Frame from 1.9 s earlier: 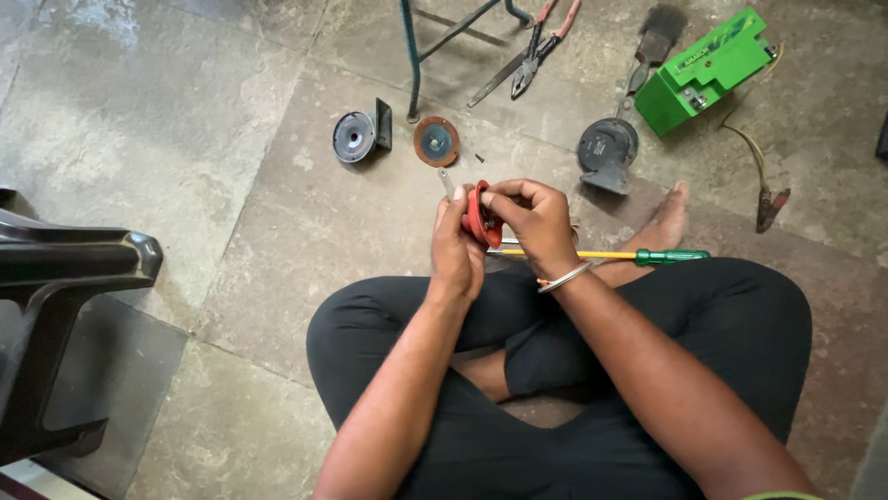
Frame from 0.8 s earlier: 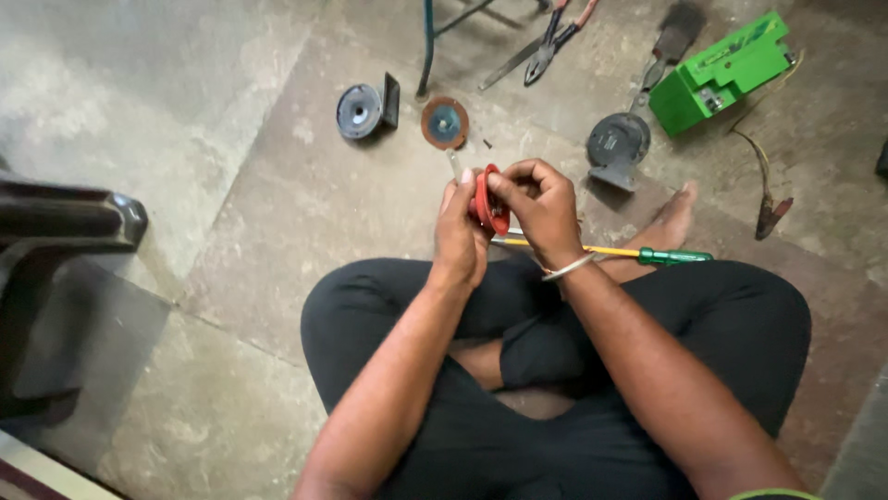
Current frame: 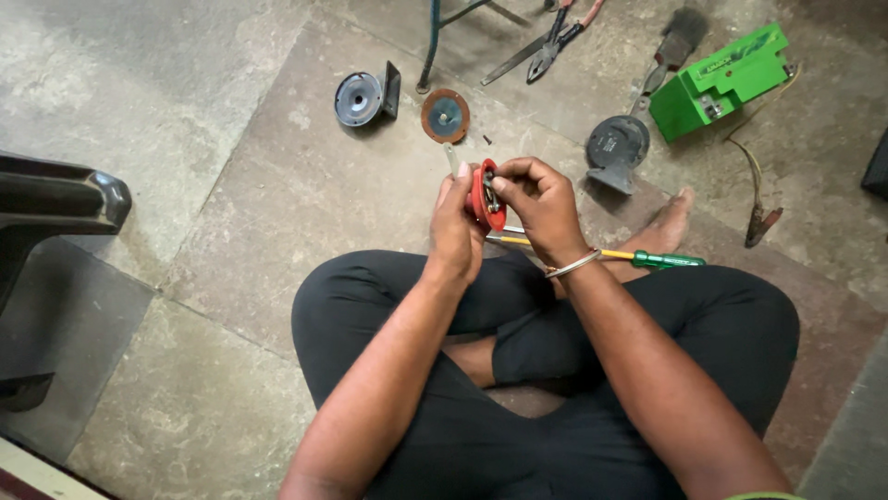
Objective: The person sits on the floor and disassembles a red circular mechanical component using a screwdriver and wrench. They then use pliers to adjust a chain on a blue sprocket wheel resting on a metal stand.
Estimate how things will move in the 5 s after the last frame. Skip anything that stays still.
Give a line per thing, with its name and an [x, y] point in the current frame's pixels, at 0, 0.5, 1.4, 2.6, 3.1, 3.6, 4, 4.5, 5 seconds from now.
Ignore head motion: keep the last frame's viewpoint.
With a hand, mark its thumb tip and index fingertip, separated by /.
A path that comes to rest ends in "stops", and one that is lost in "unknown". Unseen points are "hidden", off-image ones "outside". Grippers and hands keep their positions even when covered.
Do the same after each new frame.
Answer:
red circular horn housing with bracket: [487, 196] [490, 197] [490, 195] [491, 195] [489, 197] [525, 201] [396, 171] [373, 162] [386, 158]
yellow screwdriver with green handle: [606, 254] [606, 254] [606, 254] [606, 254] [606, 254] [606, 254] [606, 254] [606, 254] [572, 251]
curved silver metal plate: [491, 192] hidden hidden [494, 193] [462, 183] [430, 173] [404, 165] [377, 156] [390, 154]
left hand: [456, 170]/[476, 168] [464, 168]/[483, 173] [458, 168]/[482, 166] [457, 170]/[481, 167] [463, 171]/[486, 173] [539, 209]/[515, 166] [350, 149]/[380, 139] [318, 143]/[350, 127] [345, 144]/[367, 126]
right hand: [497, 182]/[497, 176] [495, 175]/[497, 175] [499, 178]/[504, 169] [501, 173]/[511, 172] [498, 176]/[498, 170] [525, 174]/[515, 182] [478, 224]/[478, 219] [392, 207]/[394, 198] [540, 246]/[537, 230]

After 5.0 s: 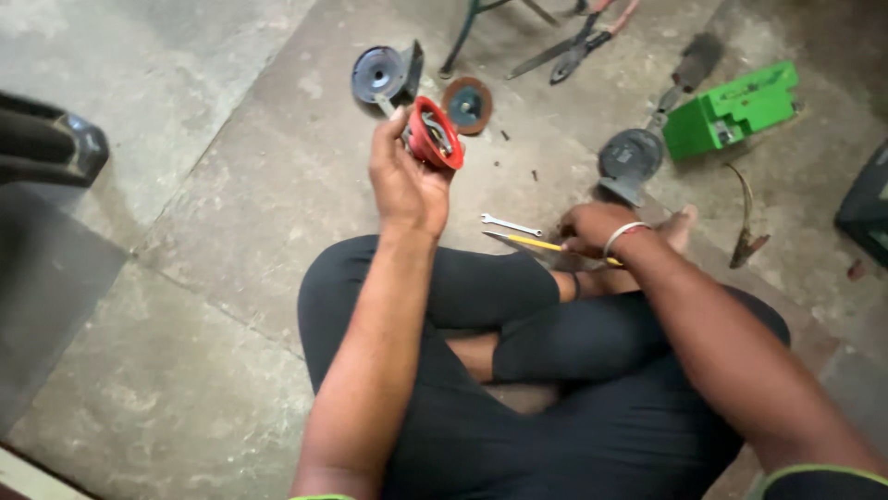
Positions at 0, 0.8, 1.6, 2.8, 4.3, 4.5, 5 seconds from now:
red circular horn housing with bracket: [433, 135] [408, 120] [372, 120] [389, 97] [428, 97] stops
yellow screwdriver with green handle: [583, 251] [591, 198] [501, 266] [525, 254] [539, 230] [550, 219] [546, 237]
left hand: [393, 113]/[415, 98] [391, 116]/[404, 106] [365, 108]/[377, 109] [405, 100]/[381, 86] [454, 93]/[430, 96] [446, 89]/[422, 90] [454, 93]/[427, 87]
right hand: [560, 244]/[557, 227] [597, 221]/[601, 223] [530, 330]/[520, 272] [577, 305]/[529, 282] [599, 299]/[563, 278] [590, 289]/[571, 273] [607, 291]/[570, 303]

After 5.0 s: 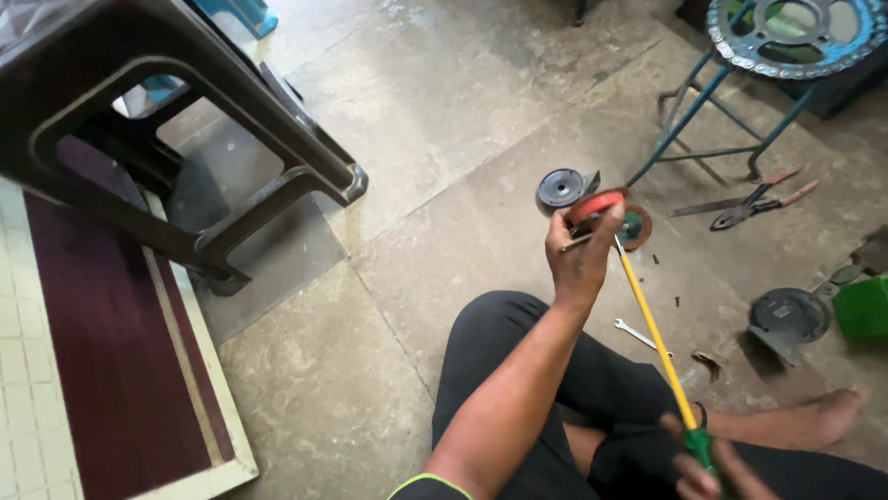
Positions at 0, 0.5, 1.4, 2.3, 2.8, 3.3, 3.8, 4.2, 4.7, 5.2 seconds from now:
red circular horn housing with bracket: [594, 210] [601, 208] [594, 214] [576, 218] [573, 218] [616, 269] [648, 288] [652, 293] [652, 289] [645, 288]
yellow screwdriver with green handle: [667, 367] [669, 371] [667, 366] [676, 325] [714, 367] [738, 399] stops
curved silver metal plate: hidden hidden hidden hidden hidden [628, 269] [663, 280] [667, 286] [676, 284] [701, 305]
brass contact piece with yellow ends: hidden hidden hidden hidden hidden [621, 271] [651, 287] [658, 278] [657, 284] [651, 285]
left hand: [618, 212]/[597, 205] [628, 211]/[603, 205] [617, 216]/[598, 209] [601, 215]/[575, 225] [576, 212]/[572, 209] [572, 225]/[637, 261] [625, 246]/[668, 266] [643, 252]/[676, 273] [640, 247]/[664, 272] [630, 244]/[662, 264]
right hand: [725, 445]/[678, 442] [703, 449]/[651, 436] [680, 434]/[686, 402] [687, 340]/[693, 346] [746, 390]/[744, 384] [691, 339]/[692, 330] [682, 296]/[684, 281] [660, 299]/[675, 297] [672, 295]/[669, 302] [670, 304]/[671, 299]

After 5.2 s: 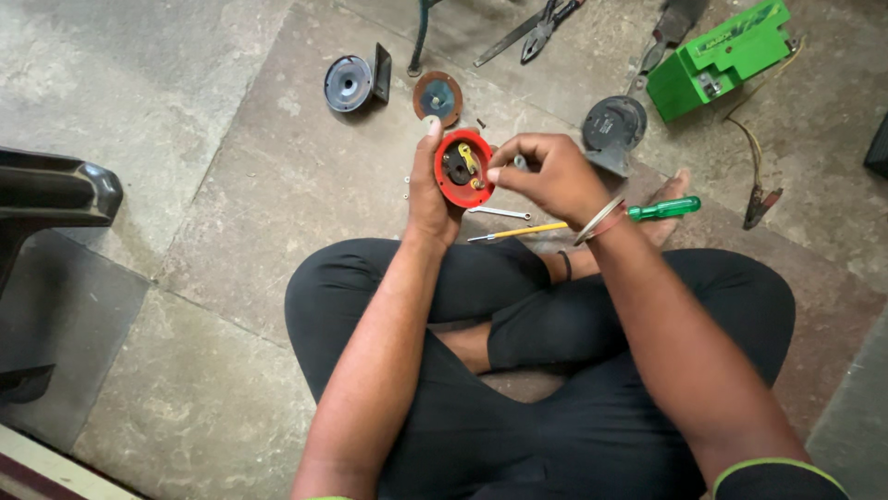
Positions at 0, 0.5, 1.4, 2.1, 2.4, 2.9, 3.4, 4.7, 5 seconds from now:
red circular horn housing with bracket: [465, 168] [477, 164] [456, 158] [483, 159] [430, 138] [382, 132] [383, 131] [427, 113] [445, 125]
curved silver metal plate: [520, 162] [512, 172] hidden hidden [472, 203] [449, 184] [440, 188] [448, 190] [448, 190]
brass contact piece with yellow ends: [469, 162] [480, 157] [464, 150] [517, 162] [495, 174] [447, 181] [436, 181] [450, 174] hidden
small dark flat strip: hidden hidden hidden hidden hidden [376, 121] [376, 121] [426, 102] [444, 112]
left hand: [428, 127]/[472, 132] [454, 134]/[480, 131] [413, 122]/[465, 113] [503, 181]/[490, 103] [400, 113]/[419, 91] [315, 107]/[361, 86] [326, 107]/[360, 89] [388, 109]/[409, 80] [394, 116]/[432, 101]
right hand: [492, 176]/[492, 169] [488, 185]/[491, 169] [516, 141]/[507, 143] [504, 137]/[479, 142] [502, 135]/[471, 162] [446, 188]/[449, 183] [447, 176]/[449, 161] [474, 107]/[469, 104] [452, 126]/[457, 105]

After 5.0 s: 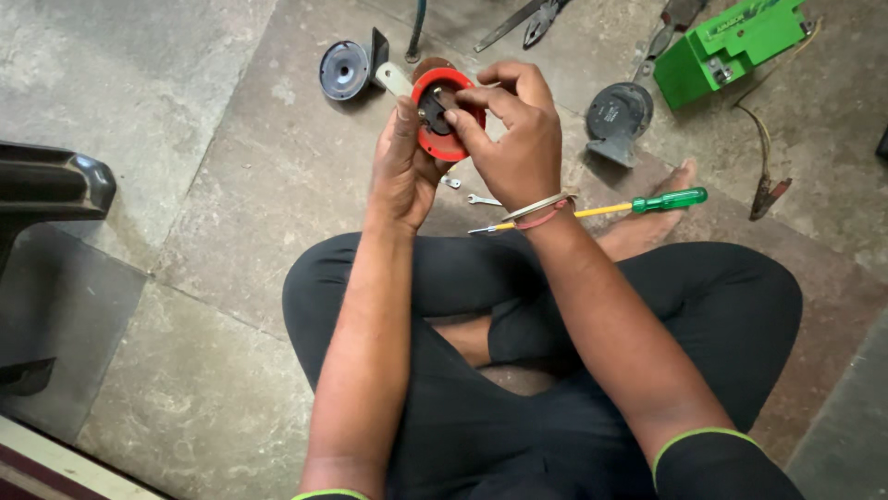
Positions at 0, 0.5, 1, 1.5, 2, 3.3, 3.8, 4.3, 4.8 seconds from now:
red circular horn housing with bracket: [447, 114] [449, 119] [453, 119] [454, 119] [452, 117] [454, 116] [456, 118] [450, 110] [372, 116]
small dark flat strip: [445, 100] [447, 103] [454, 104] [454, 104] [452, 102] [456, 102] [455, 105] [479, 75] [616, 66]
left hand: [393, 105]/[433, 88] [394, 100]/[438, 89] [411, 94]/[446, 95] [427, 102]/[444, 99] [423, 104]/[444, 96] [430, 99]/[445, 96] [426, 98]/[446, 100] [415, 92]/[443, 102] [360, 95]/[376, 97]
right hand: [453, 115]/[459, 93] [458, 119]/[461, 104] [460, 117]/[460, 103] [462, 115]/[466, 104] [462, 114]/[464, 100] [462, 113]/[466, 105] [463, 116]/[474, 106] [492, 82]/[491, 83] [637, 72]/[625, 69]

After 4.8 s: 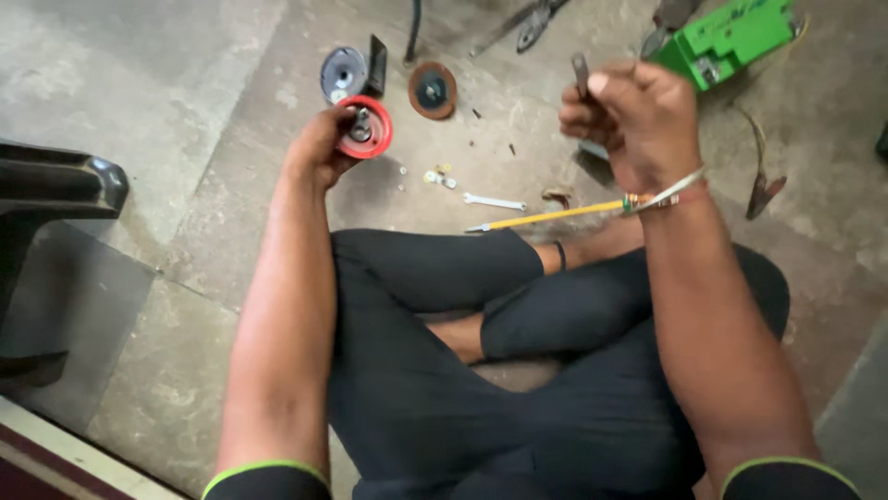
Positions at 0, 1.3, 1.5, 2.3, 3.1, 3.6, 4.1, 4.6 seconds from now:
red circular horn housing with bracket: [361, 128] [472, 203] [473, 201] [469, 214] [471, 206] [358, 140] [326, 162] [342, 162]
small dark flat strip: [581, 75] hidden hidden [504, 168] [498, 160] hidden hidden hidden
left hand: [349, 108]/[365, 109] [417, 165]/[476, 167] [415, 163]/[477, 167] [408, 175]/[472, 168] [409, 169]/[474, 172] [300, 119]/[336, 106] [309, 132]/[317, 143] [333, 128]/[314, 124]
right hand: [601, 80]/[590, 79] [519, 164]/[510, 165] [522, 161]/[511, 164] [525, 177]/[518, 181] [519, 167]/[514, 175] [499, 180]/[497, 160] [507, 192]/[503, 170] [723, 27]/[717, 5]

